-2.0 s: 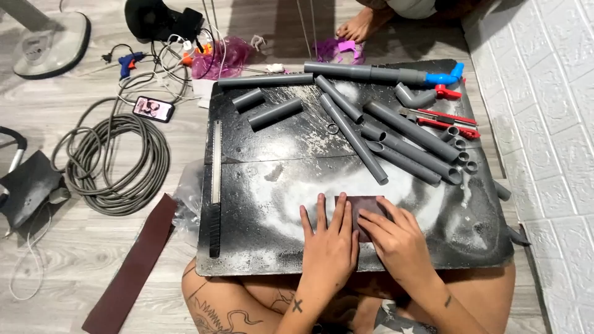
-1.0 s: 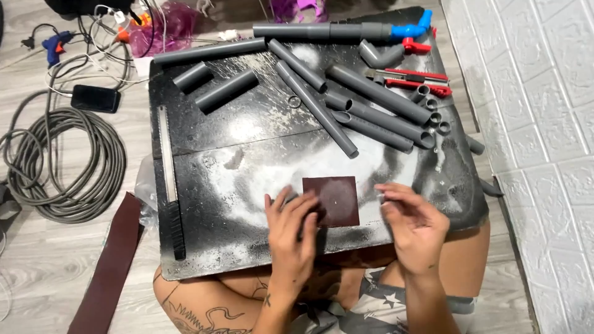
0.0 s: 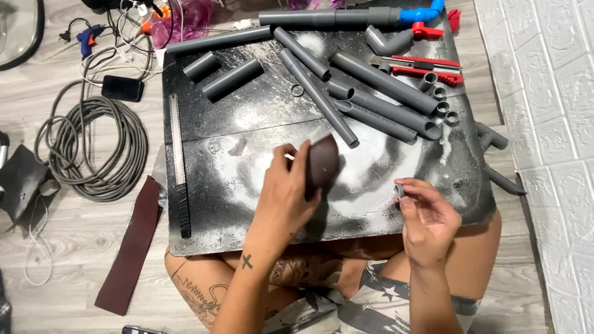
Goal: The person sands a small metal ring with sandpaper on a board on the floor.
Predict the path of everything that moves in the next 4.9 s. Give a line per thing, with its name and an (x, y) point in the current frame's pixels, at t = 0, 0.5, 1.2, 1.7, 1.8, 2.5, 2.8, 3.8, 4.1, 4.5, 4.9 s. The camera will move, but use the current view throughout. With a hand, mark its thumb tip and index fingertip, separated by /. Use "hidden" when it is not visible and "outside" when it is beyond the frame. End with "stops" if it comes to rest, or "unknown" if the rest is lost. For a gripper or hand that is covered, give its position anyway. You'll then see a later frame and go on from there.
small square of maroon sandpaper: (322, 164) (294, 153) (294, 175) (282, 185) (272, 185) (355, 219) (351, 221) (361, 219) (369, 218) (374, 235) (381, 212)
small gray ring: (399, 190) (393, 191) (395, 195) (421, 169) (425, 164) stops
left hand: (314, 190)/(306, 139) (294, 167)/(288, 135) (287, 187)/(296, 188) (280, 206)/(285, 195) (270, 216)/(268, 200) (336, 232)/(333, 207) (328, 229)/(325, 204) (338, 230)/(339, 190) (348, 228)/(347, 203) (354, 229)/(371, 213) (359, 223)/(360, 206)
right hand: (402, 198)/(403, 188) (395, 198)/(396, 193) (394, 201)/(395, 194) (434, 180)/(430, 170) (425, 178)/(424, 167) (368, 225)/(367, 205) (365, 224)/(364, 207) (386, 221)/(389, 197) (393, 233)/(405, 209) (393, 236)/(390, 204) (401, 232)/(420, 217)

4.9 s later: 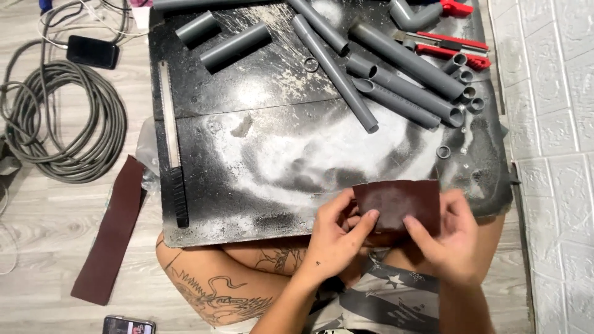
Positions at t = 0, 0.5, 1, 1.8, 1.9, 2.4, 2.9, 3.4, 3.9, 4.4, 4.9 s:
small square of maroon sandpaper: (397, 206) (407, 235) (415, 224) (387, 179) (379, 174) (364, 167) (344, 167) (328, 167) (309, 160) (283, 152) (285, 154)
left hand: (374, 217)/(375, 199) (381, 234)/(391, 216) (380, 236)/(379, 198) (327, 242)/(343, 233) (327, 232)/(341, 220) (330, 220)/(337, 196) (333, 216)/(330, 204) (321, 205)/(319, 192) (306, 193)/(299, 167) (282, 182)/(273, 155) (278, 191)/(266, 156)
right hand: (412, 225)/(433, 210) (425, 260)/(418, 239) (413, 260)/(427, 231) (405, 206)/(397, 186) (397, 205)/(389, 180) (380, 199)/(374, 174) (357, 196)/(355, 176) (340, 196)/(338, 175) (319, 187)/(316, 169) (293, 178)/(288, 159) (297, 190)/(284, 164)

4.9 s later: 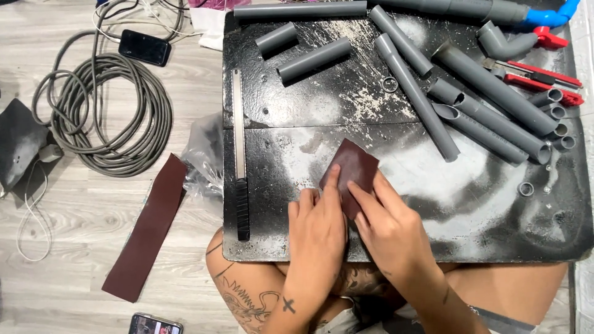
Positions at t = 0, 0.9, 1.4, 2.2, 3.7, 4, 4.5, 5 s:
small square of maroon sandpaper: (350, 173) (382, 216) (371, 216) (395, 208) (396, 212) stops
small gray ring: (526, 189) (526, 189) (526, 189) (418, 224) (415, 207) (399, 209) hidden hidden
left hand: (338, 212)/(331, 174) (328, 260)/(337, 232) (358, 240)/(371, 211) (384, 230)/(396, 193) (379, 229)/(389, 185) stops
right hand: (361, 215)/(352, 186) (406, 252)/(389, 226) (526, 212)/(532, 193) (415, 232)/(411, 226) (420, 215)/(414, 209) (403, 220)/(397, 214) (404, 228)/(396, 222) (408, 228)/(400, 221)

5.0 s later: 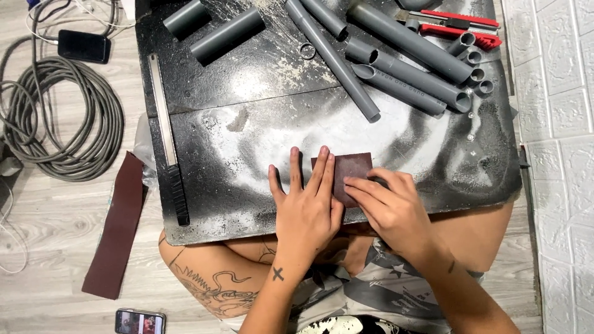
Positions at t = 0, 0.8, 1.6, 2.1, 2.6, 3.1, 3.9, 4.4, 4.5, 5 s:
small gray ring: hidden (364, 173) (369, 210) (354, 184) (352, 183) (345, 177) hidden hidden hidden hidden
left hand: (328, 199)/(332, 153) (327, 197)/(334, 153) (368, 224)/(370, 219) (334, 193)/(336, 167) (335, 195)/(333, 159) stops
right hand: (354, 193)/(346, 188) (366, 180)/(364, 176) (375, 226)/(379, 212) (361, 188)/(362, 180) (352, 188)/(349, 185) (350, 186)/(342, 181) (358, 198)/(351, 194) (357, 195)/(349, 190) (351, 188)/(343, 183) (349, 188)/(340, 184)

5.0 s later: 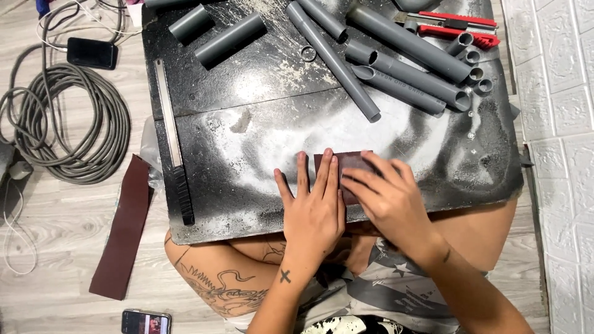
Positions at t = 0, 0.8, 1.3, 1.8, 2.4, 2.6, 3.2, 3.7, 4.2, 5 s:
right hand: (351, 185)/(342, 181) (368, 183)/(361, 178) (360, 176)/(351, 173) (359, 172)/(350, 170) (351, 175)/(341, 171) (362, 180)/(354, 176) (360, 172)/(353, 170) (352, 182)/(342, 178) (357, 188)/(348, 184) (355, 172)/(344, 168)

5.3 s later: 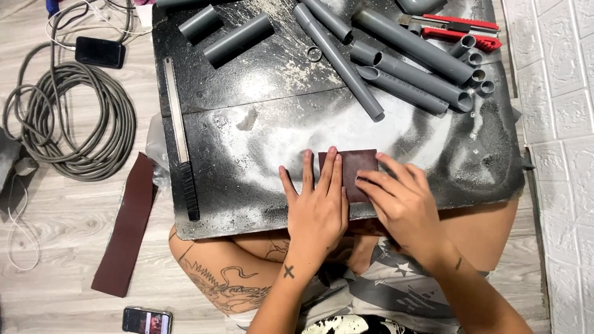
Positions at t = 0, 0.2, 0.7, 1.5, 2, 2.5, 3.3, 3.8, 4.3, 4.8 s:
right hand: (366, 188)/(357, 184) (357, 182)/(347, 177) (370, 178)/(359, 174) (362, 173)/(354, 161) (364, 186)/(355, 176) (369, 189)/(359, 179) (370, 181)/(360, 177) (367, 186)/(359, 183) (361, 187)/(354, 185) (361, 184)/(350, 180)

